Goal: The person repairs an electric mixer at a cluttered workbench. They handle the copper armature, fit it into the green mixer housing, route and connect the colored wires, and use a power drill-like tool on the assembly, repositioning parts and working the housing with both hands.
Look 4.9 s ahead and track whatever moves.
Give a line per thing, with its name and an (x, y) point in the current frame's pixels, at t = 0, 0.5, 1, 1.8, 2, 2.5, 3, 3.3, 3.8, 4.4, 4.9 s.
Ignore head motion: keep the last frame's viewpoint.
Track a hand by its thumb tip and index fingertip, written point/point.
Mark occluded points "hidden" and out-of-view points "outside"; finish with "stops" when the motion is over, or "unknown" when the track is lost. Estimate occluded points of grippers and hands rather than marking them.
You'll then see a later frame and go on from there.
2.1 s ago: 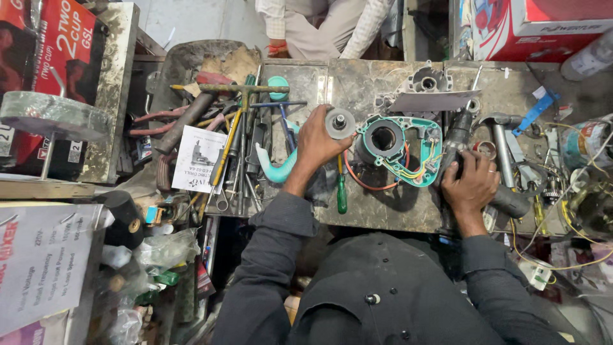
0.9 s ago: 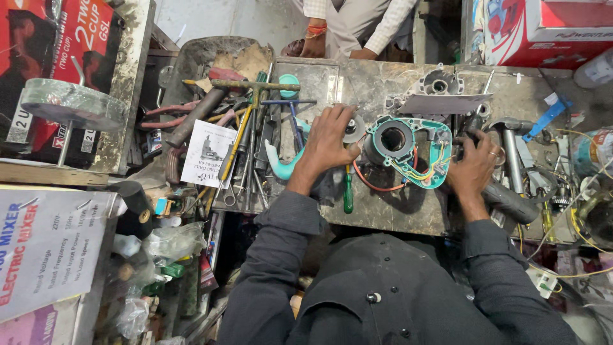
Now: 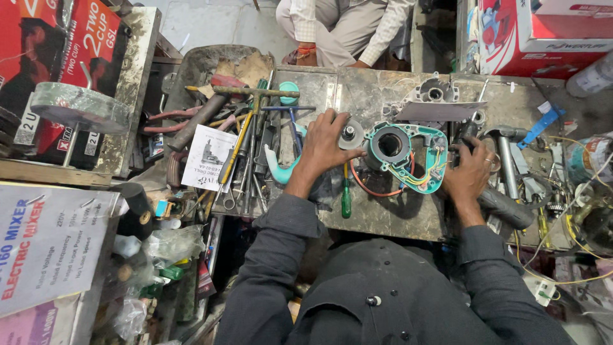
left hand: (362, 156)/(348, 116) (357, 156)/(347, 117) (358, 157)/(347, 124) (356, 155)/(346, 127) (357, 156)/(346, 127) (357, 157)/(347, 128) (358, 157)/(349, 127) (358, 157)/(350, 126) (358, 156)/(348, 127) (358, 156)/(349, 126) (359, 155)/(341, 125)

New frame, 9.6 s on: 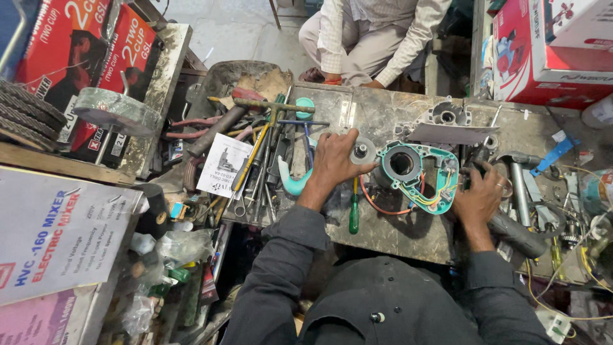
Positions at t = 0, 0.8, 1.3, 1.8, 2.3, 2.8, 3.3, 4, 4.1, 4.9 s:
left hand: (375, 166)/(355, 142) (375, 167)/(354, 140) (374, 167)/(354, 143) (375, 166)/(353, 137) (375, 166)/(354, 136) (374, 166)/(356, 137) (370, 171)/(355, 139) (370, 170)/(356, 138) (370, 170)/(356, 138) (364, 172)/(355, 136)

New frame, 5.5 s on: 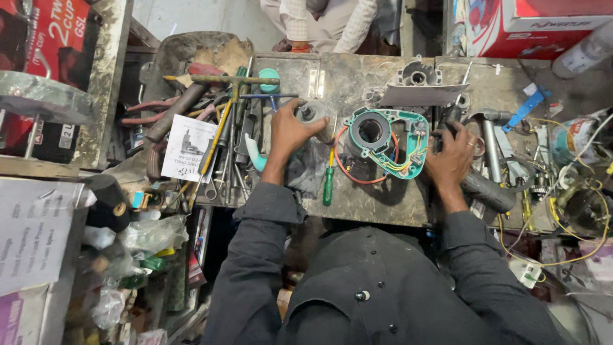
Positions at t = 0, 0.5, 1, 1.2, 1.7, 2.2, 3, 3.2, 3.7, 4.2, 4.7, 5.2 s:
motor armature with round fan: (315, 119) (322, 137) (332, 139) (333, 141) (337, 142) (337, 136) stops
red electrical tape roll: (477, 147) (477, 147) (473, 147) (473, 145) (472, 146) (485, 139) (455, 151) (443, 154) (402, 180) (383, 189) (393, 196) (436, 168)
curved teal plastic handle: (259, 161) (259, 161) (259, 161) (259, 161) (259, 161) (259, 161) (274, 158) (274, 158) (285, 154) stops
left hand: (326, 122)/(308, 107) (326, 122)/(305, 113) (341, 119)/(313, 118) (341, 117)/(314, 115) (342, 117)/(316, 114) (331, 139)/(315, 127) (303, 164)/(295, 161) (304, 165)/(297, 162) (403, 212)/(402, 159) (392, 207)/(385, 172) (393, 212)/(394, 177) (411, 193)/(410, 155)
right hand: (430, 140)/(437, 135) (431, 138)/(440, 130) (469, 156)/(475, 144) (469, 154)/(477, 142) (470, 150)/(479, 141) (480, 140)/(485, 135) (464, 164)/(469, 150) (448, 170)/(454, 152) (414, 192)/(415, 179) (396, 194)/(400, 186) (406, 187)/(407, 183) (429, 180)/(426, 172)

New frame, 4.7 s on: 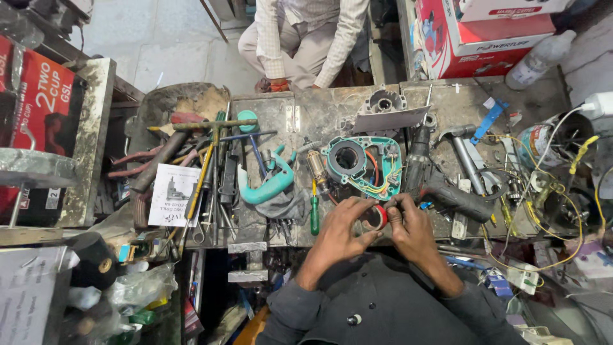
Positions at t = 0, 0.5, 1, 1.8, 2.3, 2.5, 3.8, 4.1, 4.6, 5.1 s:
red electrical tape roll: (375, 218) (413, 185) (416, 161) (414, 165) (410, 171) (409, 171) (398, 163) (407, 163) (407, 185) (406, 166)
left hand: (377, 234)/(373, 199) (393, 213)/(385, 176) (398, 182)/(394, 167) (394, 179)/(392, 172) (397, 179)/(392, 168) (396, 180)/(392, 166) (393, 182)/(392, 169) (399, 180)/(395, 172) (397, 181)/(398, 173) (400, 186)/(395, 174)
right hand: (389, 206)/(390, 203) (411, 197)/(407, 189) (403, 171)/(408, 166) (412, 176)/(417, 167) (409, 186)/(409, 177) (409, 187)/(410, 177) (410, 187)/(422, 149) (414, 182)/(424, 151) (417, 189)/(427, 166) (415, 187)/(421, 154)

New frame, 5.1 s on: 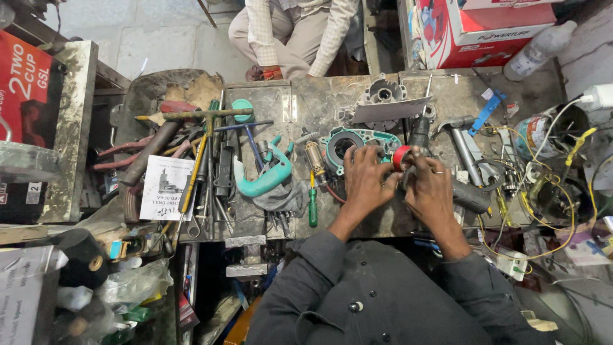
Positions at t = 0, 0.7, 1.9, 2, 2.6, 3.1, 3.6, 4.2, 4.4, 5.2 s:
red electrical tape roll: (403, 157) (413, 174) (409, 152) (410, 164) (408, 159) (407, 166) stops
left hand: (398, 178)/(393, 166) (393, 173)/(400, 163) (400, 168)/(398, 162) (399, 167)/(397, 162) (393, 172)/(398, 162) (400, 168)/(395, 162) (398, 166)/(393, 161) (405, 166)/(399, 157) (406, 164)/(396, 157) (405, 159)/(396, 156)
right hand: (412, 179)/(419, 146) (425, 176)/(430, 156) (414, 166)/(426, 141) (413, 173)/(423, 156) (416, 165)/(427, 140) (410, 164)/(421, 149) (405, 170)/(411, 156) (409, 178)/(415, 155) stops

